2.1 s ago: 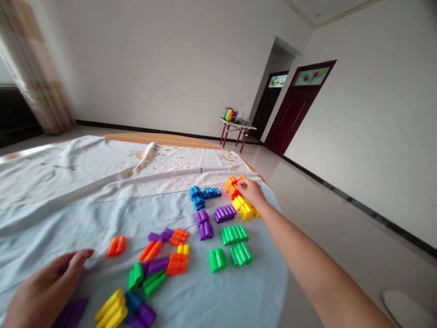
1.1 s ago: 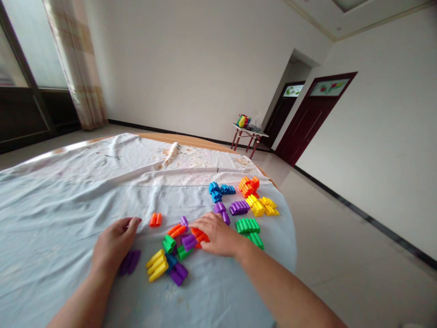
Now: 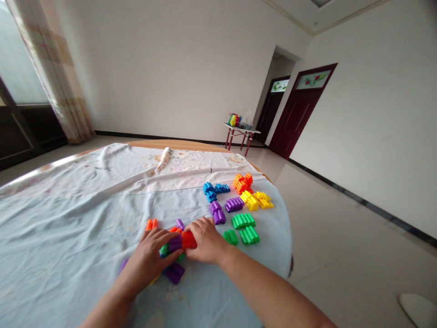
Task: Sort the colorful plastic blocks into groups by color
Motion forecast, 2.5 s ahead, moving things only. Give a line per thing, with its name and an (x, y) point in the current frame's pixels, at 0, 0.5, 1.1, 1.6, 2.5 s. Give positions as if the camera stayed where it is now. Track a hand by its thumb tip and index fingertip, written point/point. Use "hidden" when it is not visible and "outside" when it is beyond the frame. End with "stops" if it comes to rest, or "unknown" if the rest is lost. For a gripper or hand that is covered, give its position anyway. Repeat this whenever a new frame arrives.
small purple block: (175, 243) (166, 233) (201, 213) (238, 199) (238, 201)
small orange block: (188, 240) (191, 231) (189, 231) stops
left hand: (180, 251)/(181, 238) (169, 242)/(166, 228) (144, 227)/(152, 225) (132, 226)/(140, 223) (127, 224)/(135, 223)
right hand: (183, 254)/(185, 234) (191, 236)/(186, 220) (206, 209)/(202, 204) (240, 192)/(234, 194) (187, 232)/(184, 230)

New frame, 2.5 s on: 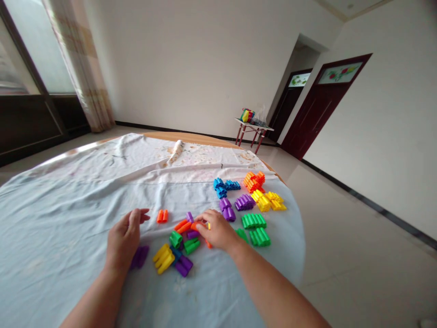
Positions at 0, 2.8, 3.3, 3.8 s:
small orange block: (197, 225) hidden (263, 189) (265, 189)

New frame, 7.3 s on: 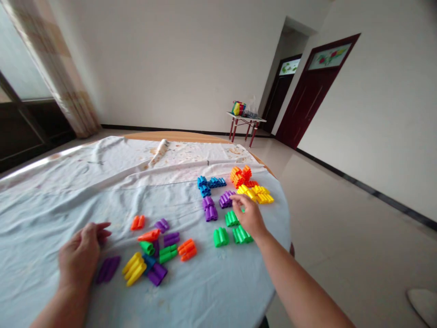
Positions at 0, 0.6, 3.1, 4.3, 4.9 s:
small purple block: (162, 225) (162, 225) (162, 225) (168, 230) (175, 228)
orange three-tube block: (187, 250) (186, 243) (240, 173) stops
right hand: (236, 203)/(230, 199) (176, 251)/(178, 235) (241, 176)/(239, 171) (164, 234)/(163, 224) (173, 233)/(167, 222)

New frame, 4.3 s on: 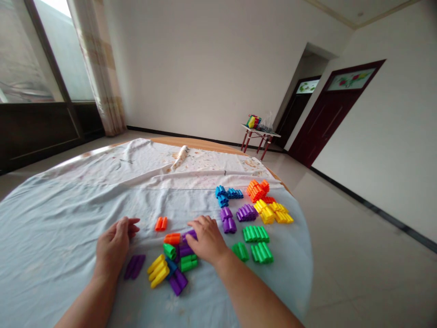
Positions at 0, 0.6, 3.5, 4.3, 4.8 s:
small purple block: (190, 235) (197, 234) (257, 206) stops
green two-tube block: (189, 263) (189, 263) (189, 263) (190, 263) (199, 248)
right hand: (188, 238)/(186, 228) (196, 238)/(190, 227) (260, 213)/(253, 202) (186, 264)/(180, 251) (197, 253)/(190, 235)

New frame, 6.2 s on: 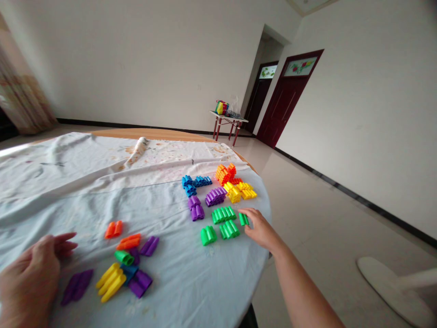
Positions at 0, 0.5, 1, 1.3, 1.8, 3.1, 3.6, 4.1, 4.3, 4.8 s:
green two-tube block: (244, 219) (242, 226) (238, 228) stops
right hand: (249, 226)/(238, 211) (247, 235)/(239, 219) (252, 229)/(242, 218) (208, 232)/(197, 227) (148, 259)/(144, 247) (154, 263)/(149, 245) (178, 228)/(175, 215) (192, 217)/(198, 204) stops

